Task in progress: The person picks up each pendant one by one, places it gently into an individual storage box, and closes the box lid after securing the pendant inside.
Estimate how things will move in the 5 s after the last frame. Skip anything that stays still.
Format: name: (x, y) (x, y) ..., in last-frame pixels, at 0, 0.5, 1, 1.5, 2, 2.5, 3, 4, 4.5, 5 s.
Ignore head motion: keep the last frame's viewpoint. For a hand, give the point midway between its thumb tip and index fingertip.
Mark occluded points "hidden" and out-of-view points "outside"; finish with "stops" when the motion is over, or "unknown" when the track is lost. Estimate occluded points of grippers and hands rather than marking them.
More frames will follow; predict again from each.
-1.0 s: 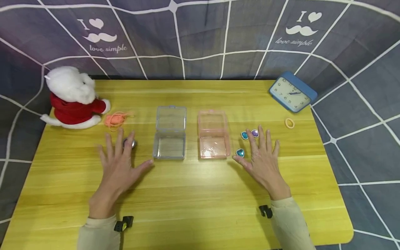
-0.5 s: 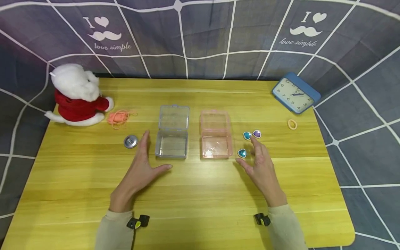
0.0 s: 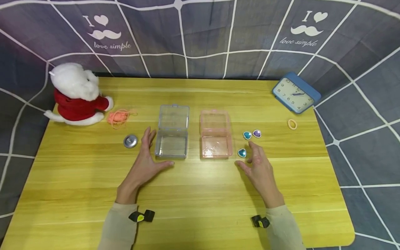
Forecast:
blue heart pendant: (242, 153) (242, 153) (242, 153) (241, 154) (243, 147) (237, 140) (206, 136) (165, 140) stops
right hand: (239, 152) (237, 152) (237, 153) (236, 152) (238, 146) (233, 139) (201, 137) (159, 139) stops

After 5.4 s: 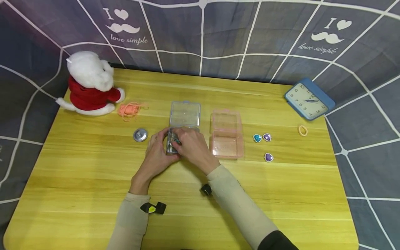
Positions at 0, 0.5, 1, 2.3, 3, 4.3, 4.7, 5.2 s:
purple heart pendant: (269, 157) (269, 157) (269, 157) (269, 157) (269, 157) (265, 151) (261, 148) (256, 142)
right hand: (169, 136) (182, 132) (223, 126) (268, 155) (266, 156) (260, 150) (256, 147) (251, 143)

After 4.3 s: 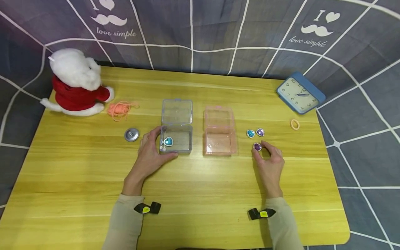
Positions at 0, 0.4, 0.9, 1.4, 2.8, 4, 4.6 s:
purple heart pendant: (258, 147) (254, 144) (248, 139) (231, 135) (181, 135) (177, 138) (179, 140)
right hand: (253, 146) (249, 143) (244, 139) (227, 135) (176, 136) (172, 138) (173, 138)

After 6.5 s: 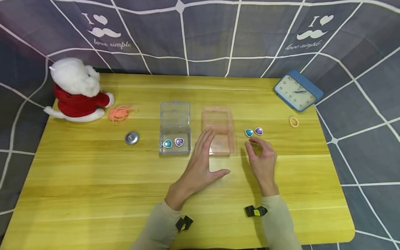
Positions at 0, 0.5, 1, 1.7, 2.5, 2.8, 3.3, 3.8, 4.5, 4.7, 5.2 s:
blue heart pendant: (249, 133) (249, 133) (249, 133) (248, 133) (245, 134) (245, 134) (245, 135) (243, 136) (224, 135) (219, 135) (213, 138)
left hand: (218, 151) (213, 147) (209, 143) (209, 140) (209, 140) (209, 140) (209, 140) (209, 141) (208, 141) stops
right hand: (244, 141) (247, 136) (245, 133) (244, 132) (241, 133) (241, 133) (241, 135) (239, 135) (220, 134) (216, 135) (209, 137)

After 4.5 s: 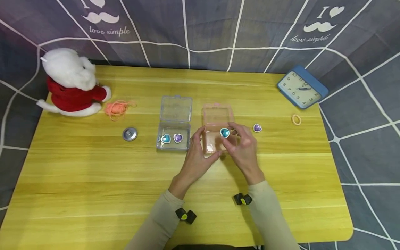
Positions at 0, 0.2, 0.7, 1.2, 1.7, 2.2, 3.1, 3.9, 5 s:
blue heart pendant: (225, 133) (220, 133) (214, 136) (213, 136) (213, 136) (212, 139) stops
right hand: (221, 132) (217, 132) (210, 134) (208, 135) (208, 134) (208, 134) (246, 129) (255, 127) (252, 128)

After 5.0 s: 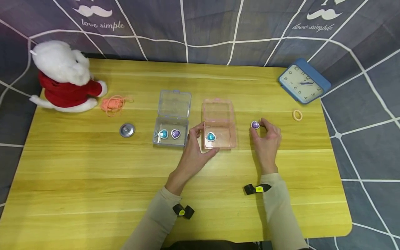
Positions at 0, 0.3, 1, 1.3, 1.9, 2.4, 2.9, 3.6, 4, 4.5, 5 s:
purple heart pendant: (255, 125) (252, 126) (244, 129) (234, 130) (226, 132) (224, 132) (224, 132) (224, 134) stops
right hand: (252, 124) (249, 125) (240, 129) (232, 131) (222, 132) (220, 132) (220, 132) (220, 132) (220, 132) (230, 121) (231, 112)

